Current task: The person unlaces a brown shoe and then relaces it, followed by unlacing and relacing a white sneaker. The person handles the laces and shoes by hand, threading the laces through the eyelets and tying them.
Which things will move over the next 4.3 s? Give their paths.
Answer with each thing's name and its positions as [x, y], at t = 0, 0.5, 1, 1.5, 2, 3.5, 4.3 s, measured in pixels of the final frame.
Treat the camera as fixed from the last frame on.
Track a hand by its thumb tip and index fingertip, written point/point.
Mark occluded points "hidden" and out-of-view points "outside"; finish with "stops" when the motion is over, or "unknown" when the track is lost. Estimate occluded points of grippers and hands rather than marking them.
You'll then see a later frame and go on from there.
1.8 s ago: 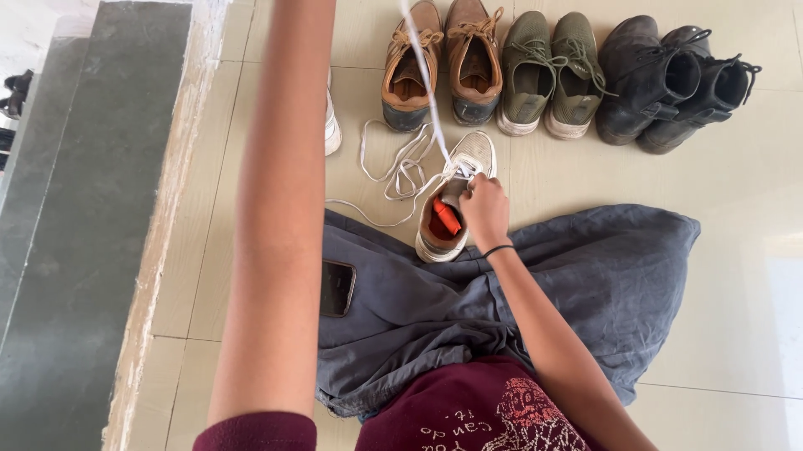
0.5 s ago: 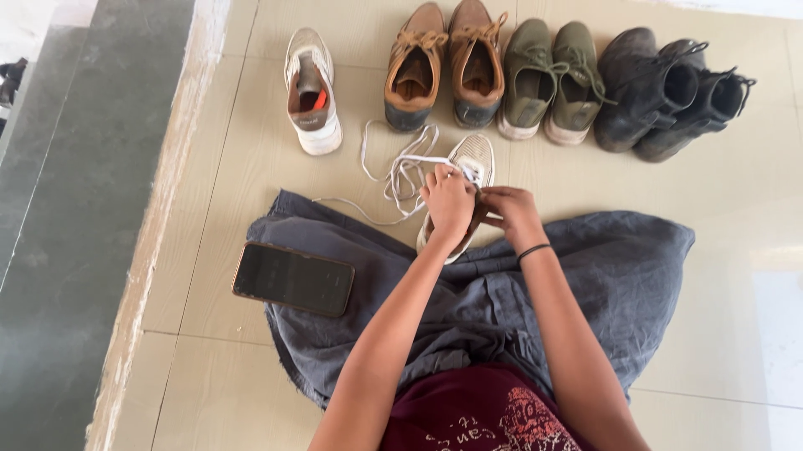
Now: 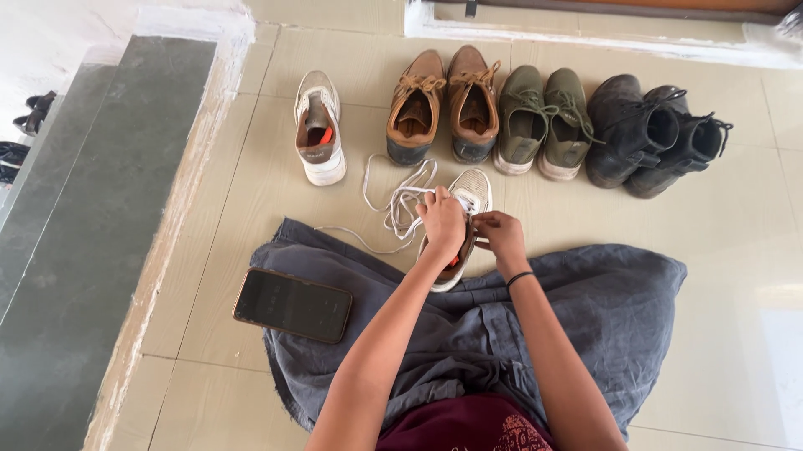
white shoelace: [462, 203] [468, 203] [468, 215] [458, 224] [459, 218] [478, 226] [460, 214]
left hand: [459, 213]/[459, 215] [461, 216]/[461, 218] [476, 204]/[458, 195] [460, 137]/[469, 120] [429, 236]/[422, 230] [426, 239]/[420, 228] [439, 221]/[446, 199]
right hand: [477, 222]/[473, 219] [473, 222]/[472, 218] [484, 221]/[486, 221] [498, 218]/[496, 218] [529, 215]/[525, 215] [547, 214]/[546, 201] [466, 228]/[468, 221]

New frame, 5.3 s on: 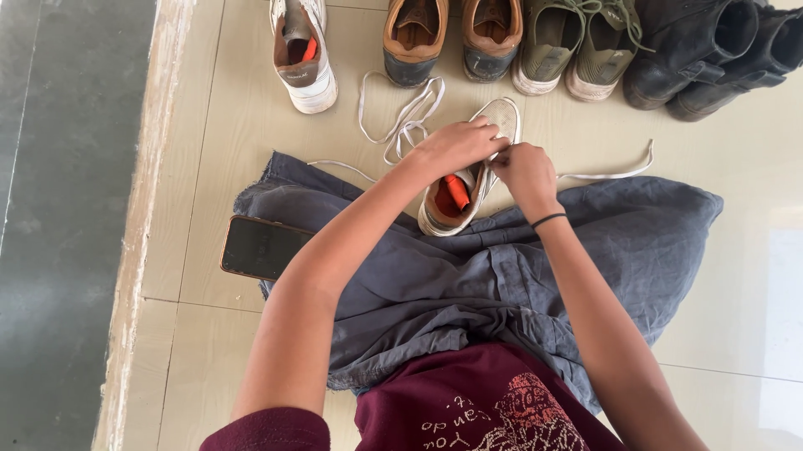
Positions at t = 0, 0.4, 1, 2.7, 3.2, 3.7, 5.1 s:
white sneaker with orange insole: [467, 173] [475, 174] [482, 177] [467, 185] [469, 212] [503, 207] [503, 207]
white shoelace: [499, 160] [500, 168] [493, 164] [540, 147] [567, 144] [614, 136] [488, 148]
left hand: [486, 151]/[498, 143] [480, 151]/[490, 146] [472, 154]/[481, 142] [462, 148]/[452, 137] [506, 157]/[506, 137] [589, 151]/[576, 154] outside
right hand: [495, 165]/[501, 163] [491, 166]/[496, 162] [494, 167]/[496, 166] outside unknown

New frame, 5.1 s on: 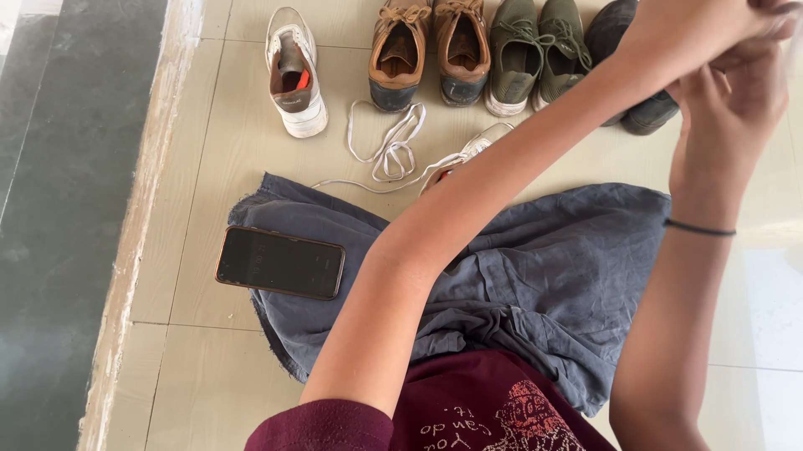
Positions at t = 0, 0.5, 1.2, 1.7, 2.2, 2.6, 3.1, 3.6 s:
white sneaker with orange insole: [467, 153] [467, 153] [467, 153] [465, 180] [465, 178] [469, 185] [482, 186] [481, 176]
white shoelace: [458, 157] [613, 109] [490, 160] [479, 169] [477, 162] [474, 161] [468, 161] [422, 148]
right hand: [692, 61]/[709, 50] [747, 47]/[722, 59] [673, 92]/[675, 91] [476, 174]/[479, 171] [467, 167]/[471, 170] [466, 168]/[468, 170] [468, 194]/[497, 177] [484, 182]/[503, 176]

